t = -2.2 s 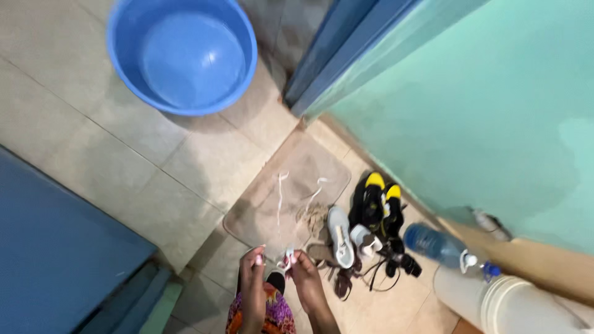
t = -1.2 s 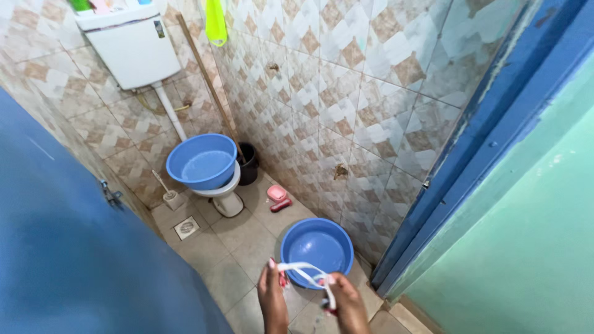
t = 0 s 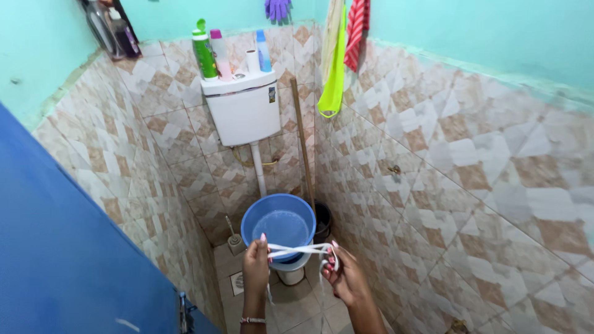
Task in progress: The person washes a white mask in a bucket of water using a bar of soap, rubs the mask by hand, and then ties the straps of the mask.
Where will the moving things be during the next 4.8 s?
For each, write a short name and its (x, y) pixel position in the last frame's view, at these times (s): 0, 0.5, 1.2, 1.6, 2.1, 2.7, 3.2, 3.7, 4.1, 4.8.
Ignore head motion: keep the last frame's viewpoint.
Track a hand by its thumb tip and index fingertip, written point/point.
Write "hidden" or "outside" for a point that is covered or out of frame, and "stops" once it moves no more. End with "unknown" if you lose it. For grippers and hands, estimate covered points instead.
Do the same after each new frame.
white shoelaces: (297, 250) (285, 168) (270, 106) (254, 83) (254, 98) (279, 93) (270, 119) (269, 133) (263, 143) (244, 172)
left hand: (261, 238)/(269, 251) (266, 144)/(270, 156) (267, 89)/(266, 99) (240, 89)/(243, 97) (233, 97)/(235, 104) (228, 98)/(228, 105) (250, 114)/(249, 121) (266, 134)/(265, 140) (217, 149)/(220, 159) (176, 151)/(181, 150)
right hand: (337, 246)/(331, 252) (306, 173)/(300, 177) (269, 97)/(268, 107) (268, 71)/(267, 77) (264, 83)/(263, 90) (292, 88)/(288, 92) (272, 112)/(269, 117) (271, 130)/(267, 134) (297, 128)/(294, 134) (290, 134)/(287, 140)

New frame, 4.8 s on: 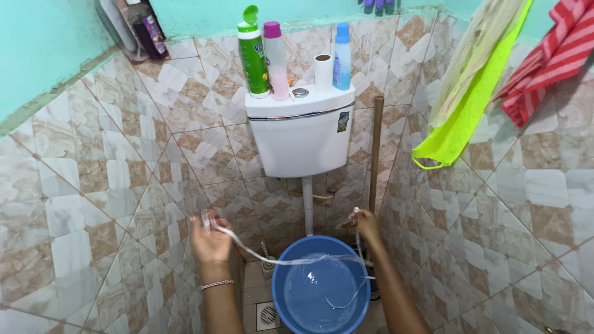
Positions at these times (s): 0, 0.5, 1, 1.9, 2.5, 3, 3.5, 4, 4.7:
white shoelaces: (283, 262) (305, 242) (302, 240) (311, 235) (288, 274) (321, 276) (328, 285) (322, 300) (324, 268)
left hand: (194, 221)/(202, 220) (294, 223)/(302, 221) (269, 221)/(278, 226) (304, 214)/(314, 221) (226, 228)/(237, 227) (307, 281)/(297, 281) (331, 304)/(327, 283) (322, 311)/(319, 304) (318, 262)/(309, 258)
right hand: (356, 206)/(351, 212) (306, 221)/(299, 221) (314, 245)/(313, 252) (329, 226)/(313, 241) (335, 243)/(328, 250) (337, 280)/(338, 268) (333, 295)/(335, 280) (334, 303)/(330, 293) (330, 265)/(333, 257)

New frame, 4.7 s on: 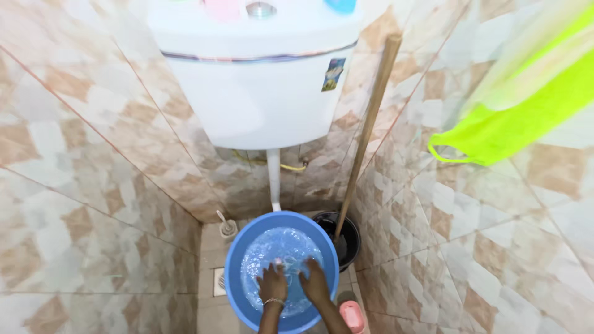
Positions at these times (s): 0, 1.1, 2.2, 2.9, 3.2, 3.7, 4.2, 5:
white shoelaces: (290, 267) outside hidden hidden hidden hidden hidden hidden
left hand: (282, 262)/(271, 253) outside unknown
right hand: (298, 265)/(302, 253) outside unknown

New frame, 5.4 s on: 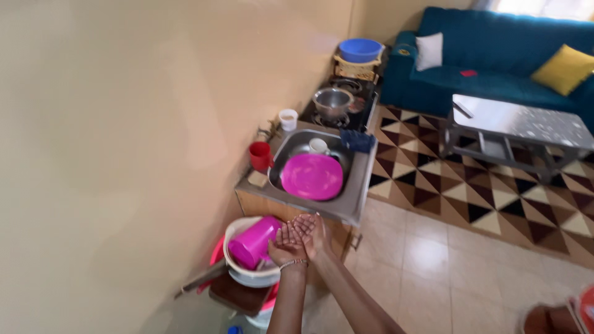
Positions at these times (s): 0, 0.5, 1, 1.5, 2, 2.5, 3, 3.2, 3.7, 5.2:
beige bar of soap: (258, 179) (258, 179) (247, 178) (239, 210) (195, 327) outside outside outside outside hidden
left hand: (269, 241)/(280, 231) (261, 216)/(269, 210) (251, 235)/(256, 229) (247, 267)/(249, 256) outside outside outside outside outside unknown
right hand: (319, 214)/(305, 218) (279, 171)/(278, 169) (249, 180)/(240, 168) (241, 200)/(236, 197) (193, 295)/(184, 315) outside outside outside unknown

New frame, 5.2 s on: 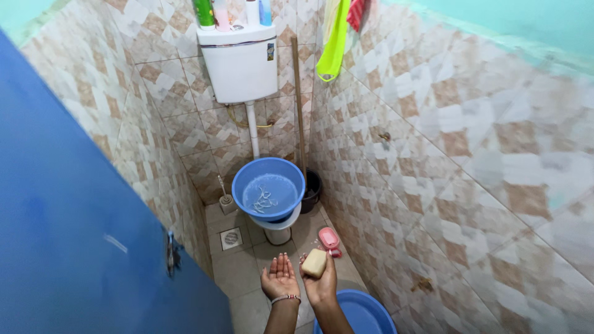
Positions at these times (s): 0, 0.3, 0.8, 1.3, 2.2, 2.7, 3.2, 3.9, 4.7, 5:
white shoelaces: (264, 200) (264, 200) (264, 200) (264, 200) (279, 182) (272, 168) (276, 153) (268, 137) (266, 133) (268, 139)
beige bar of soap: (315, 263) (298, 229) (289, 198) (278, 185) (280, 178) (281, 166) hidden hidden hidden hidden
left hand: (264, 269)/(274, 261) (249, 230)/(259, 224) (238, 197)/(248, 192) (245, 194)/(253, 190) (275, 182)/(277, 179) (265, 164)/(268, 163) (274, 148)/(276, 145) (263, 121)/(259, 114) (258, 117)/(263, 107) (264, 131)/(266, 130)
right hand: (330, 254)/(317, 251) (305, 222)/(302, 219) (287, 191)/(288, 191) (274, 187)/(276, 182) (280, 173)/(279, 175) (277, 163)/(279, 166) (278, 155)/(271, 154) (272, 130)/(269, 129) (272, 128)/(264, 127) (277, 131)/(270, 132)

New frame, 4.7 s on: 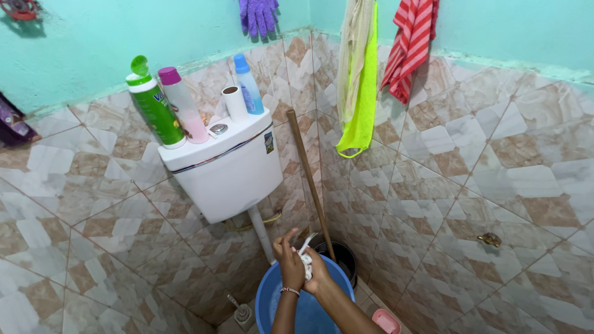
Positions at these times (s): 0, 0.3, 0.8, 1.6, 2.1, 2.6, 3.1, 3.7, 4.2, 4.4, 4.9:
white shoelaces: (306, 263) (310, 266) (300, 268) (308, 267) (303, 271) (304, 269) hidden hidden (293, 273) (301, 277) (295, 277)
beige bar of soap: hidden hidden hidden (311, 276) (309, 273) hidden hidden hidden (314, 271) (323, 269) (326, 271)
left hand: (293, 249)/(294, 233) (305, 264)/(308, 263) (292, 259)/(293, 251) (301, 249)/(301, 247) (292, 253)/(297, 254) (285, 251)/(297, 266) (304, 255)/(307, 240) (291, 253)/(307, 245) (292, 252)/(296, 237) (299, 261)/(291, 239) (310, 260)/(311, 252)
right hand: (306, 246)/(295, 249) (312, 246)/(303, 251) (299, 254)/(286, 258) (311, 254)/(301, 258) (313, 254)/(303, 259) (310, 256)/(304, 257) (308, 254)/(302, 254) (294, 256)/(292, 244) (318, 252)/(311, 248) (332, 251)/(323, 244) (319, 267)/(319, 261)

